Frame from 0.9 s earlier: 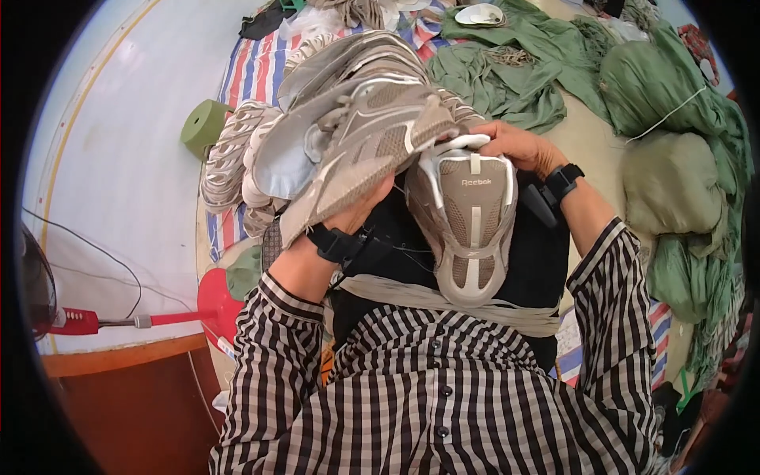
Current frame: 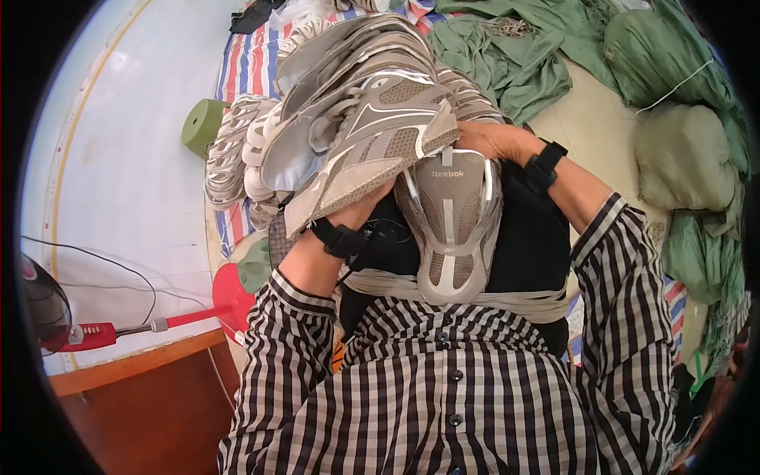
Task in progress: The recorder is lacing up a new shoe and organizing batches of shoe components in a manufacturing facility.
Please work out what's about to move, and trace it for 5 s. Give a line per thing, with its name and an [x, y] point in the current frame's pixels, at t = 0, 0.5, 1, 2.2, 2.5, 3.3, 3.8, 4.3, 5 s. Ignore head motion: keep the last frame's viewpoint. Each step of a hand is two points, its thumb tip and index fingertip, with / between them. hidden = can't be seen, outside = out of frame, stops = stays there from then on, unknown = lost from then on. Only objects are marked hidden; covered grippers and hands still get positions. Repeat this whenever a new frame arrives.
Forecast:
beige Reebok shoe upper: [449, 221] [460, 215] [464, 209] stops
flat beige shoelace: hidden hidden hidden [504, 282] [489, 299] [531, 327] [554, 343] [385, 342] [404, 240]
left hand: [379, 148]/[387, 128] [412, 137]/[417, 119] [401, 219]/[406, 184] [416, 281]/[422, 269] [413, 283]/[419, 272] [400, 274]/[413, 259] [452, 321]/[472, 308] [197, 330]/[216, 296] [156, 299]/[157, 300]
right hand: [449, 150]/[444, 147] [462, 135]/[450, 127] [546, 257]/[544, 247] [541, 278]/[544, 277] [547, 343]/[554, 338] unknown

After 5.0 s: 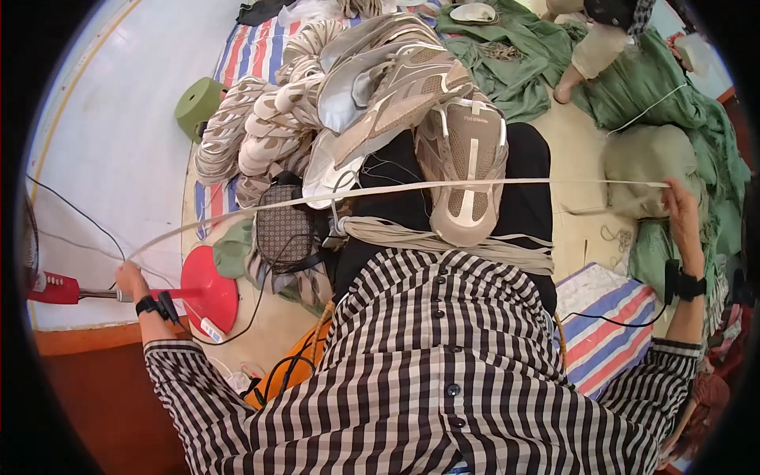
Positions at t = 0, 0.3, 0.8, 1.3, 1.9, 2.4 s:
flat beige shoelace: [410, 186] [417, 289] [428, 317] [432, 299] [429, 298] [470, 291]
left hand: [127, 263]/[127, 265] [134, 291]/[138, 295] [148, 297]/[151, 301] [330, 249]/[335, 240] [480, 243]/[494, 233] [475, 239]/[475, 241]
right hand: [669, 190]/[665, 186] [696, 212]/[693, 209] [687, 254]/[689, 246] [549, 215]/[535, 194] [509, 239]/[493, 219] [525, 231]/[518, 219]

